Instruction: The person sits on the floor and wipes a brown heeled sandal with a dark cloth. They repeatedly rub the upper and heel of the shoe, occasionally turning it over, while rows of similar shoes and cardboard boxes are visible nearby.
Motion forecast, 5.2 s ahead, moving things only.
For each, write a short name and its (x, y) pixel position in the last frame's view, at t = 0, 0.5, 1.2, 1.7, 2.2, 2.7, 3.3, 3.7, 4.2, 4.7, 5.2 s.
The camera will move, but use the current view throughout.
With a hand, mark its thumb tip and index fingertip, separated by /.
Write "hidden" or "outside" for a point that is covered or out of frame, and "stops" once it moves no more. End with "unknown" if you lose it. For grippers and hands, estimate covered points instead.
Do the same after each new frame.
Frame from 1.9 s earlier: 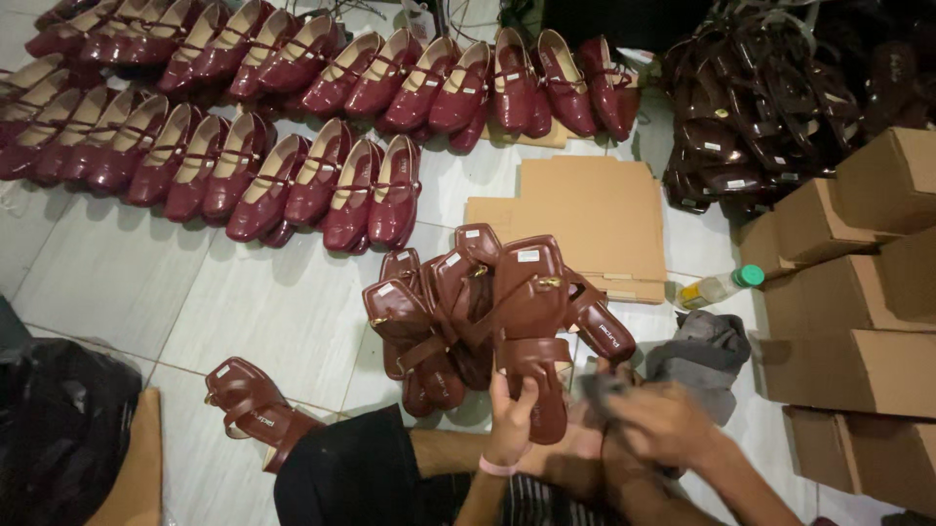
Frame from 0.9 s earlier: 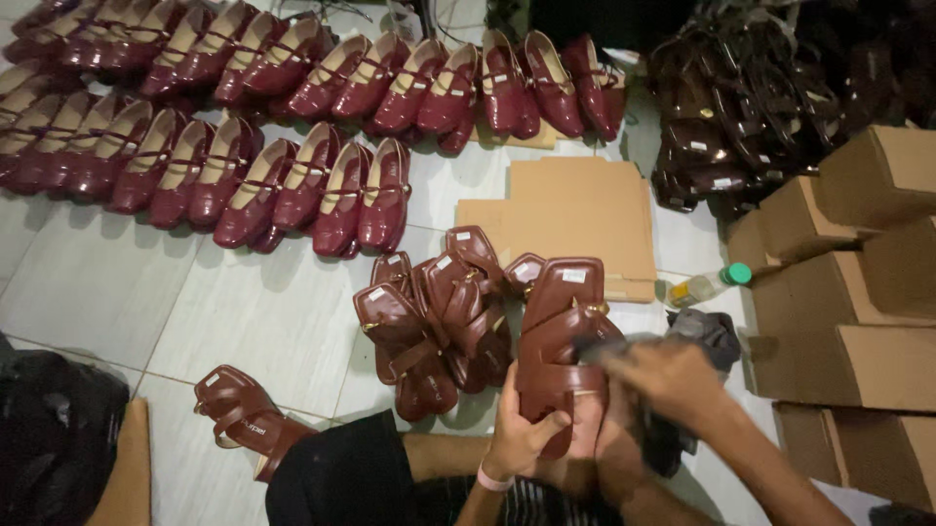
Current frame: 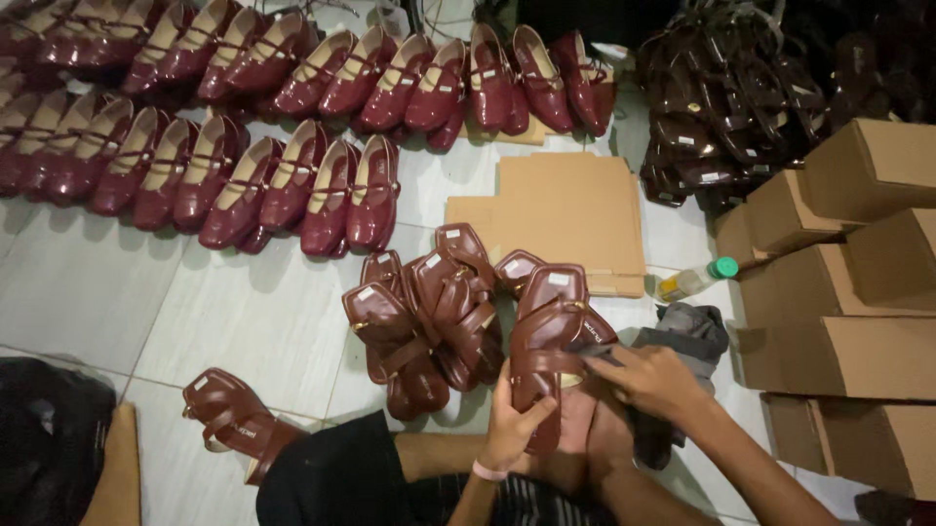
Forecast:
brown heeled sandal with gold toe ring: (547, 351) (559, 355) (568, 415) (559, 424) (561, 412) (559, 399) (558, 418) (561, 414) (561, 426) (566, 427) (576, 422)
left hand: (554, 397)/(531, 350) (561, 399)/(539, 350) (551, 379)/(576, 368) (570, 407)/(561, 375) (559, 405)/(542, 363) (555, 401)/(543, 366) (550, 411)/(534, 370) (567, 405)/(546, 367) (575, 413)/(557, 365) (578, 417)/(561, 366) (590, 424)/(576, 374)
right hand: (621, 385)/(591, 354) (673, 323)/(663, 313) (598, 391)/(594, 356) (597, 400)/(582, 365) (555, 431)/(556, 413) (551, 413)/(565, 406) (547, 409)/(557, 387) (581, 370)/(595, 357) (629, 400)/(614, 380) (648, 374)/(620, 357) (638, 383)/(609, 351)

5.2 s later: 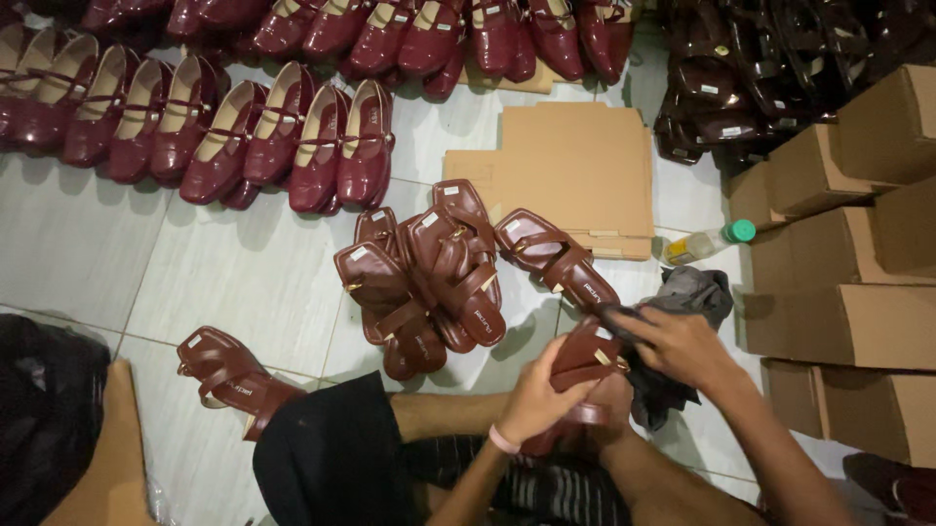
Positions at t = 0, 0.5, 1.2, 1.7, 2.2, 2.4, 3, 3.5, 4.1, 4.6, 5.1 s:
brown heeled sandal with gold toe ring: (576, 380) (517, 351) (514, 320) (511, 322) (514, 325) (512, 320) (497, 337) (499, 359) hidden hidden hidden
brown heeled sandal with gold toe ring: (554, 260) (554, 260) (554, 260) (554, 260) (554, 260) (554, 260) (542, 265) (566, 289) (402, 303) stops
brown heeled sandal with gold toe ring: (235, 380) (235, 380) (235, 380) (235, 380) (235, 380) (235, 380) (235, 380) (235, 380) (235, 380) (216, 365) (157, 310)
dark gray cloth: (673, 329) (662, 329) (679, 328) (674, 326) (675, 331) (681, 333) (666, 337) (657, 313) (570, 335) (639, 315) (696, 304)
left hand: (591, 382)/(578, 332) (522, 321)/(513, 301) (522, 294)/(511, 264) (514, 303)/(505, 269) (516, 305)/(507, 269) (515, 301)/(504, 268) (509, 359)/(478, 316) (500, 343)/(470, 315) (383, 338)/(334, 304) (250, 362)/(192, 402) (221, 330)/(164, 299)
right hand: (641, 341)/(613, 308) (640, 323)/(644, 288) (607, 318)/(591, 289) (601, 318)/(591, 287) (623, 318)/(607, 288) (646, 328)/(624, 305) (584, 267)/(584, 228) (621, 281)/(618, 258) (472, 306)/(462, 274) (583, 317)/(589, 301) (566, 322)/(576, 307)

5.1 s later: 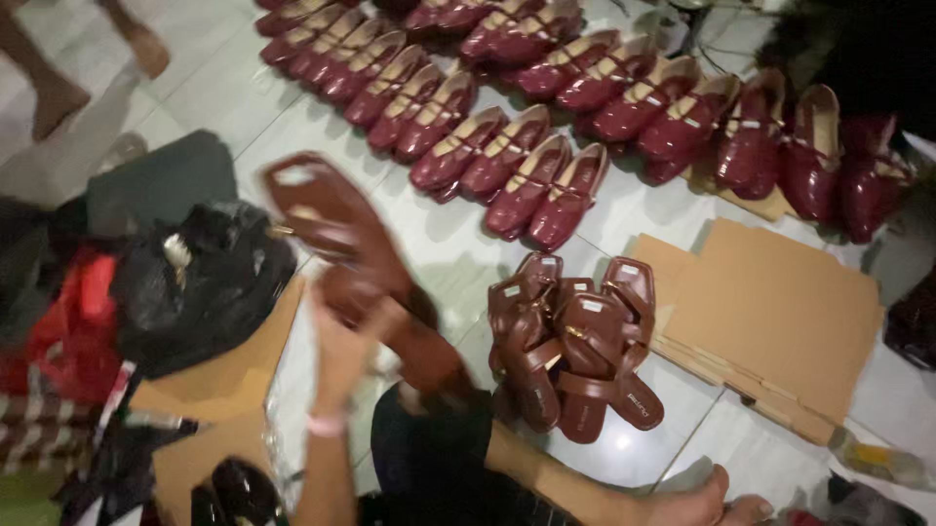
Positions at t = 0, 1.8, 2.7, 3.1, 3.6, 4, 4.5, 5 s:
brown heeled sandal with gold toe ring: (358, 270) (559, 411) (514, 369) stops
brown heeled sandal with gold toe ring: hidden (604, 466) (651, 467) outside outside (720, 415) (758, 432) (720, 442)
dark gray cloth: (863, 508) (794, 506) outside outside outside outside outside outside
small plastic bottle with green cap: (889, 462) (889, 462) (868, 443) (928, 488) outside outside (919, 448) (935, 456)
left hand: (406, 311)/(375, 267) (528, 357)/(547, 342) (646, 473)/(650, 439) outside/(647, 487) outside/(687, 484) (683, 428)/(694, 397) (662, 392)/(758, 444) (659, 415)/(715, 419)
right hand: (683, 446)/(700, 436) (863, 510)/(926, 521) (868, 449)/outside outside outside outside (933, 468)/outside (719, 522)/(727, 491)

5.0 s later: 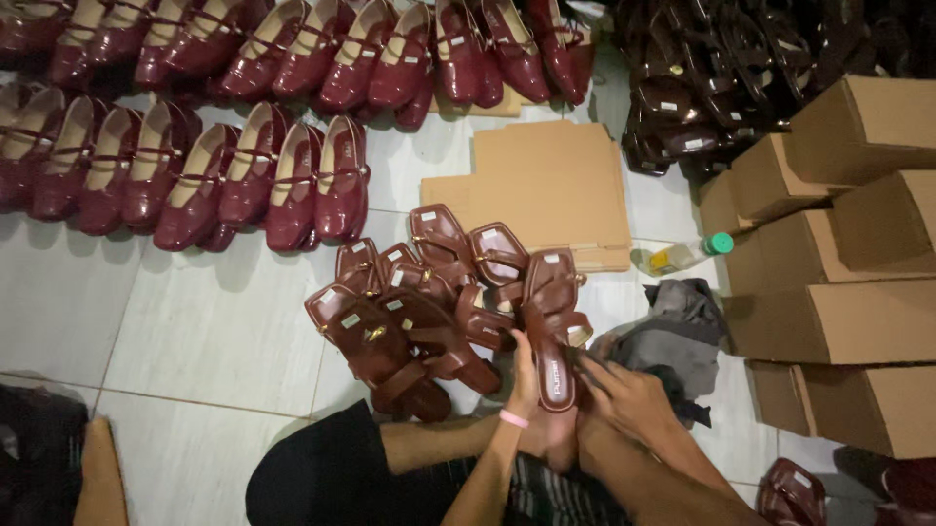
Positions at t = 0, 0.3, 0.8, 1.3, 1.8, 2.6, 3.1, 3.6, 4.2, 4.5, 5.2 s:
brown heeled sandal with gold toe ring: (551, 327) (547, 334) (548, 329) (559, 317) (566, 312) (555, 324) (553, 328) (559, 325) (548, 335) (554, 333) (559, 331)
left hand: (509, 329)/(554, 307) (509, 334)/(540, 324) (518, 335)/(548, 328) (525, 349)/(553, 302) (538, 359)/(568, 299) (502, 343)/(554, 303) (498, 340)/(547, 302) (517, 354)/(551, 316) (477, 343)/(541, 310) (483, 353)/(546, 314) (486, 343)/(548, 310)
right hand: (596, 384)/(590, 357) (593, 379)/(565, 353) (575, 378)/(560, 348) (574, 355)/(578, 348) (576, 357)/(579, 347) (603, 398)/(571, 362) (582, 388)/(560, 354) (616, 393)/(601, 371) (592, 414)/(581, 385) (592, 404)/(581, 375) (592, 397)/(563, 368)

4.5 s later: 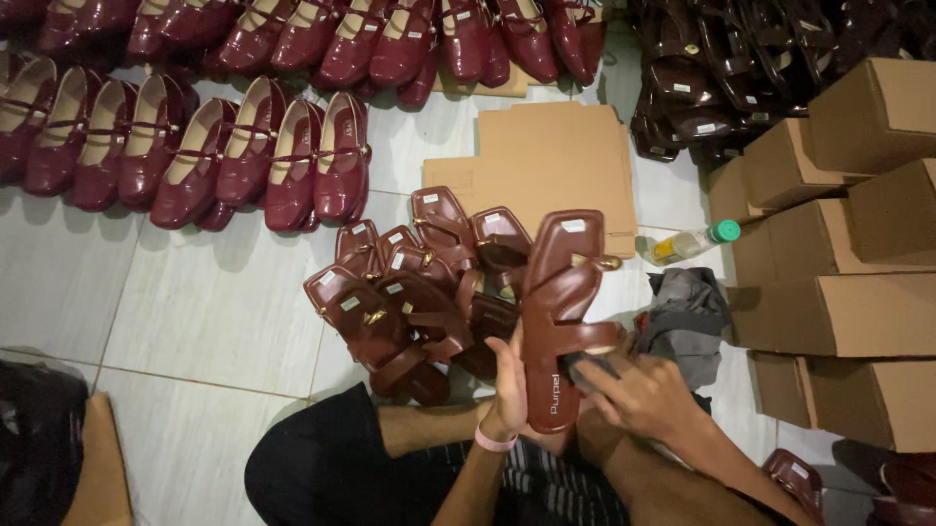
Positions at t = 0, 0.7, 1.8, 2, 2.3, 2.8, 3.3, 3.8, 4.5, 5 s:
brown heeled sandal with gold toe ring: (560, 320) (567, 317) (546, 308) (537, 308) (532, 306) (538, 307) (563, 315) (550, 314) (590, 333) (590, 339)
dark gray cloth: (677, 329) (674, 322) (667, 331) (666, 333) (666, 333) (667, 337) (673, 331) (670, 346) (670, 354) (669, 345)
small plastic bottle with green cap: (695, 243) (695, 243) (695, 243) (695, 243) (695, 243) (695, 243) (695, 243) (695, 243) (691, 256) (758, 306)
left hand: (486, 339)/(551, 300) (489, 329)/(552, 295) (478, 337)/(541, 297) (476, 338)/(534, 295) (477, 342)/(528, 297) (506, 346)/(517, 284) (531, 363)/(530, 298) (533, 359)/(519, 301) (564, 335)/(551, 271) (551, 358)/(550, 286)
right hand: (595, 392)/(585, 363) (595, 385)/(567, 355) (608, 421)/(582, 399) (599, 421)/(574, 395) (594, 422)/(570, 395) (611, 430)/(586, 409) (608, 385)/(595, 359) (701, 301)/(713, 284) (703, 254)/(750, 251) (764, 289)/(737, 280)

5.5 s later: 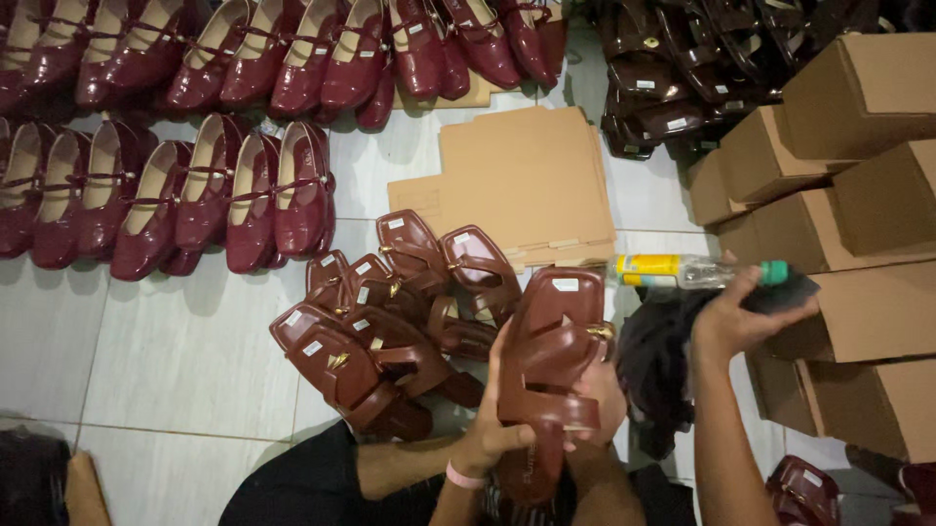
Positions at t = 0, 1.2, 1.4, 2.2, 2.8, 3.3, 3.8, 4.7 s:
dark gray cloth: (661, 358) (672, 330) stops
small plastic bottle with green cap: (696, 272) (675, 253) stops
left hand: (532, 431)/(514, 314) (556, 445)/(519, 316) (559, 439)/(527, 323) (593, 385)/(595, 343) (591, 388)/(595, 364) stops
right hand: (748, 270)/(791, 275) (612, 385)/(578, 353) (606, 392)/(578, 364) (639, 408)/(624, 379) (631, 391)/(608, 364) (628, 390)/(600, 358) (624, 378)/(598, 348) (607, 366)/(581, 348)

